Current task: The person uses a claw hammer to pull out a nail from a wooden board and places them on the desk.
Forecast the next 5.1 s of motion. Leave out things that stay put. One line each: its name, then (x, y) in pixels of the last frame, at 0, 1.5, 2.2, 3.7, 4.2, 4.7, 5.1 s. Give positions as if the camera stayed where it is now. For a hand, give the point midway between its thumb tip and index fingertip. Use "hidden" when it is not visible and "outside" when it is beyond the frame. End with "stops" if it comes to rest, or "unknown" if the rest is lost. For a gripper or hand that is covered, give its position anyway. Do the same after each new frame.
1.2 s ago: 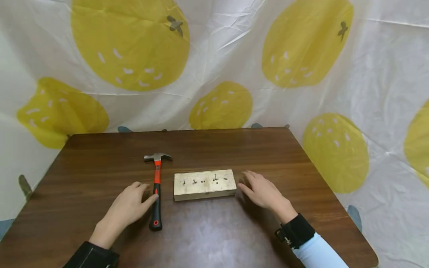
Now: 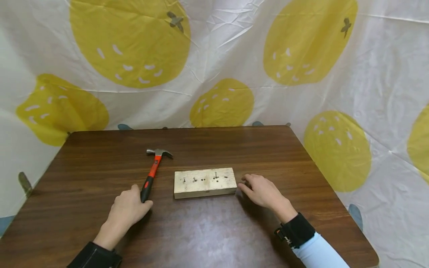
red and black claw hammer: (151, 177) (151, 172) (159, 168) (193, 176) (198, 181) stops
left hand: (146, 196) (144, 184) (153, 181) (179, 189) (184, 193) stops
right hand: (235, 178) (231, 174) (229, 174) (212, 163) (213, 162) (214, 164) (215, 166)

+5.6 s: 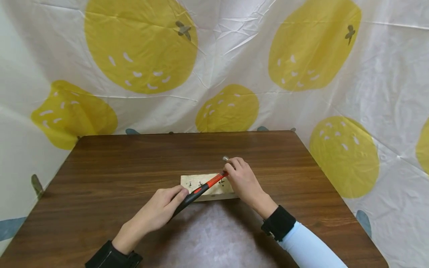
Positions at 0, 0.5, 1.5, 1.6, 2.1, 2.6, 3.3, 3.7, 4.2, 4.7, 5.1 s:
red and black claw hammer: (206, 186) (208, 178) (222, 151) (222, 151) (227, 150) (224, 150) (211, 155) (204, 158) (201, 157) (199, 156) (193, 160)
left hand: (187, 190) (170, 175) (175, 182) (175, 182) (177, 184) (182, 184) (195, 185) (196, 184) (199, 183) (200, 184) (198, 187)
right hand: (222, 170) (225, 167) (228, 164) (228, 164) (224, 166) (218, 171) (206, 178) (200, 179) (197, 180) (194, 180) (193, 183)

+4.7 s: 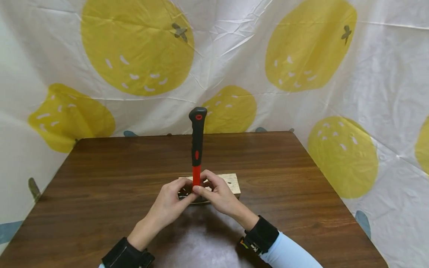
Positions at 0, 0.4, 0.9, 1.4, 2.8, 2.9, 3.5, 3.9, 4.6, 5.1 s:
red and black claw hammer: (196, 158) (190, 162) (191, 164) (179, 163) (171, 161) (171, 161) (174, 161) (179, 159) stops
left hand: (197, 186) (196, 189) (194, 191) (190, 188) (178, 186) (178, 186) (176, 184) (175, 184) (178, 182) (179, 180)
right hand: (192, 182) (190, 185) (190, 186) (194, 184) (224, 187) stops

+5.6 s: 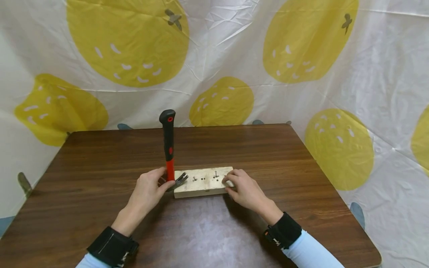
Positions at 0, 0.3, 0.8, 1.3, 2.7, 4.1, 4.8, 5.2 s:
red and black claw hammer: (169, 152) (168, 153) (162, 154) (159, 154) (154, 156) (143, 157) (153, 156) (160, 156)
metal nail: (184, 179) (184, 179) (183, 180) (184, 179) (183, 178) (183, 178) (191, 179) (198, 181)
left hand: (174, 175) (173, 176) (172, 176) (172, 177) (170, 177) (168, 175) (176, 177) (182, 178)
right hand: (221, 182) (221, 182) (220, 181) (221, 181) (222, 182) (221, 181) (214, 172) (206, 173)

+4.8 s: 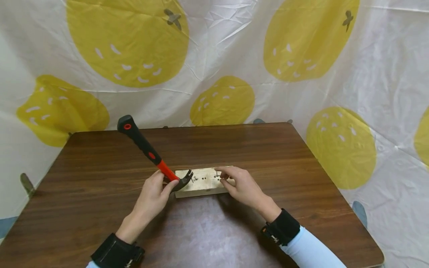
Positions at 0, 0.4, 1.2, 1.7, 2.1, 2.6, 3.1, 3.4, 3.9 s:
red and black claw hammer: (153, 156) (160, 156) (170, 158) (173, 159) (174, 159) (174, 162) (168, 162) (166, 161) (164, 161)
metal nail: (192, 179) (199, 181) (204, 185) (206, 187) (207, 187) (216, 177) (240, 168) (247, 167) (258, 171)
left hand: (176, 176) (183, 178) (190, 181) (192, 182) (192, 182) (190, 183) (184, 183) (182, 183) (180, 182)
right hand: (215, 172) (207, 173) (202, 181) (203, 181) (205, 180) (212, 171) (234, 163) (241, 163) (252, 167)

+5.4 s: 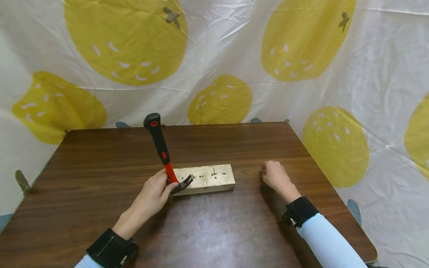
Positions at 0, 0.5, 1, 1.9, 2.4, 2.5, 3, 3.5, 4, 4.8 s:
red and black claw hammer: (164, 157) (166, 153) (167, 153) (184, 150) (187, 150) (187, 150) (188, 150) (189, 149) (187, 148) (180, 149)
left hand: (177, 179) (176, 175) (175, 175) (178, 172) (180, 172) (180, 172) (180, 171) (180, 171) (181, 171) (179, 173)
right hand: (257, 169) (242, 165) (223, 174) (220, 179) stops

